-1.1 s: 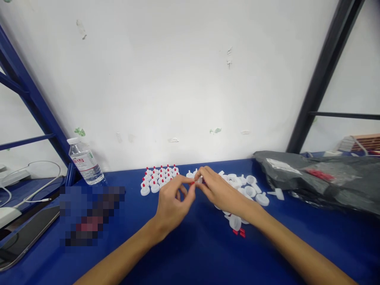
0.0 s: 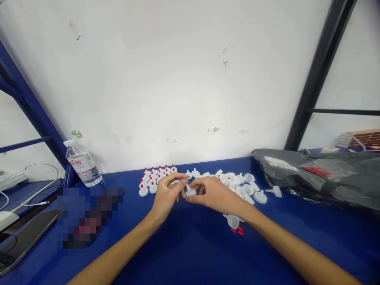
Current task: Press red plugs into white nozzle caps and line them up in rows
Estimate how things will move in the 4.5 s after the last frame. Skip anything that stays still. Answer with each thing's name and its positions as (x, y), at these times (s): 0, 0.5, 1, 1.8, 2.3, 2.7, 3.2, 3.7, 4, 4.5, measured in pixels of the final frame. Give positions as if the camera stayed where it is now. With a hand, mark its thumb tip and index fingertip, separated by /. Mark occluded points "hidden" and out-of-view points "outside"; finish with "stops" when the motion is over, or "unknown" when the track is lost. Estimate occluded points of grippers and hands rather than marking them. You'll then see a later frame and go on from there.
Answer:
white nozzle cap: (191, 191) (191, 190) (192, 187) (195, 181) (196, 183) (195, 182) (182, 183) (180, 184) (178, 184) (177, 183)
red plug: hidden (188, 181) (189, 180) (192, 174) (193, 176) (192, 178) (180, 179) (179, 180) stops
left hand: (189, 179)/(190, 178) (191, 179)/(191, 178) (188, 177)/(189, 178) (194, 188)/(194, 172) (189, 189)/(195, 174) (191, 183)/(193, 176) (180, 180)/(183, 178) (179, 179)/(180, 177) (176, 179)/(178, 176) (192, 196)/(190, 204)
right hand: (188, 198)/(188, 195) (189, 198)/(189, 193) (190, 194)/(188, 188) (193, 189)/(193, 181) (193, 193)/(192, 187) (192, 190)/(190, 177) (197, 180)/(192, 170) (200, 173)/(193, 172) (200, 173)/(193, 173) (196, 181)/(200, 189)

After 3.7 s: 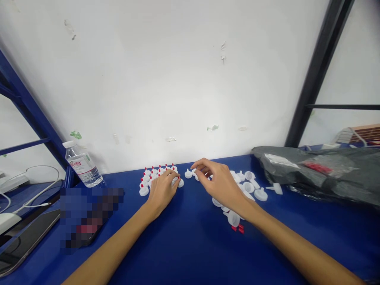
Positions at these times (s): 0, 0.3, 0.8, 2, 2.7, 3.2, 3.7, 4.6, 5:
white nozzle cap: hidden hidden hidden hidden (204, 174) (202, 177) (199, 180) (197, 185) (197, 183)
left hand: (178, 178)/(180, 176) (176, 178)/(178, 176) (192, 195)/(190, 203) (192, 200)/(188, 207) (227, 245)/(220, 228) (194, 196)/(190, 197) (185, 177)/(183, 188) (191, 183)/(192, 180) (192, 181)/(191, 179)
right hand: (199, 172)/(192, 171) (200, 172)/(193, 172) (195, 180)/(200, 188) (213, 203)/(220, 198) (202, 174)/(204, 171) (205, 182)/(200, 171) (201, 186)/(198, 175) (199, 190)/(194, 179) (199, 187)/(194, 178)

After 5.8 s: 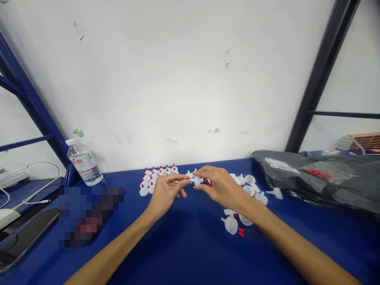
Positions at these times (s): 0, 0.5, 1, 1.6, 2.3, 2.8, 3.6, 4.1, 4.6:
white nozzle cap: (197, 180) (194, 181) (162, 175) (143, 200) stops
red plug: (189, 178) (188, 177) (165, 185) (140, 194) stops
left hand: (191, 181)/(191, 180) (190, 178)/(190, 176) (172, 173)/(173, 173) (141, 195)/(144, 191) (202, 186)/(202, 194) (202, 195)/(201, 200) (205, 191)/(209, 184) (207, 191)/(207, 192) (205, 184)/(206, 183)
right hand: (196, 186)/(189, 175) (194, 187)/(191, 176) (198, 174)/(194, 172) (201, 174)/(196, 175) (239, 154)/(240, 165) (218, 187)/(215, 188) (217, 192)/(217, 191) (218, 185)/(211, 185) (217, 189)/(211, 181)

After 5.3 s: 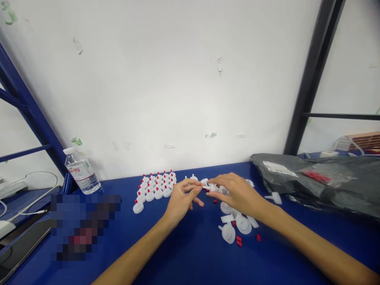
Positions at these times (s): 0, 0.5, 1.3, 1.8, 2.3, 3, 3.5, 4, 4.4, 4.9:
white nozzle cap: (212, 188) (211, 191) (209, 191) (195, 187) (151, 207) stops
red plug: (202, 186) (206, 188) (204, 187) (192, 184) (172, 192) (148, 202) stops
white nozzle cap: hidden hidden hidden hidden hidden (195, 185) (195, 185) (195, 185) (196, 183) (212, 174)
left hand: (203, 186)/(201, 185) (207, 189)/(205, 189) (208, 190)/(206, 187) (193, 188)/(193, 187) (150, 204)/(153, 197) (178, 219)/(179, 227) (178, 220)/(180, 226) (184, 209)/(186, 216) (200, 206)/(202, 213) (203, 210)/(212, 209)
right hand: (210, 194)/(207, 184) (209, 199)/(207, 187) (207, 196)/(204, 177) (209, 185)/(206, 172) (209, 186)/(204, 179) (189, 238)/(184, 235) (190, 237)/(185, 236) (194, 205)/(196, 209) (194, 179)/(197, 178) (214, 167)/(215, 170)

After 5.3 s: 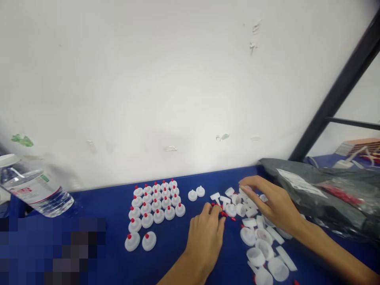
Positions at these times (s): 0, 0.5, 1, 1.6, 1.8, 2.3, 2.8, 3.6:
white nozzle cap: (245, 192) (247, 204) (244, 206) (231, 210) (222, 230) (225, 245) (229, 259) (217, 248)
red plug: hidden hidden hidden (199, 222) (203, 235) (212, 252) (217, 268) (205, 251)
left hand: (222, 218)/(223, 215) (221, 219)/(225, 220) (224, 224)/(226, 222) (201, 223)/(203, 219) (204, 236)/(203, 232) (215, 254)/(214, 250) (211, 269)/(224, 266) (208, 256)/(213, 251)
right hand: (247, 190)/(241, 188) (242, 203)/(238, 200) (238, 209)/(252, 207) (227, 216)/(232, 217) (220, 245)/(216, 227) (225, 264)/(223, 246) outside/(230, 266) (224, 269)/(220, 233)

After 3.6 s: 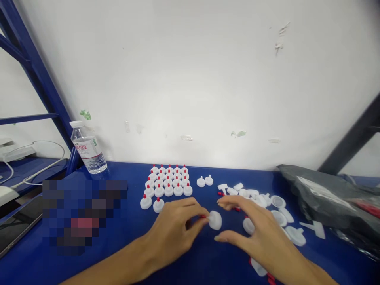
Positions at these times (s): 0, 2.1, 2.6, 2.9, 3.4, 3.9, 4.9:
white nozzle cap: (215, 220) (171, 203) stops
red plug: (204, 216) (171, 197) stops
white nozzle cap: hidden (255, 242) (255, 242) (255, 242) (253, 234) (256, 244) (247, 213)
left hand: (206, 219)/(211, 219) (204, 254)/(217, 227) (204, 253)/(218, 226) (206, 249)/(222, 232) (225, 274)/(249, 279) outside/(253, 262) (234, 274)/(248, 271)

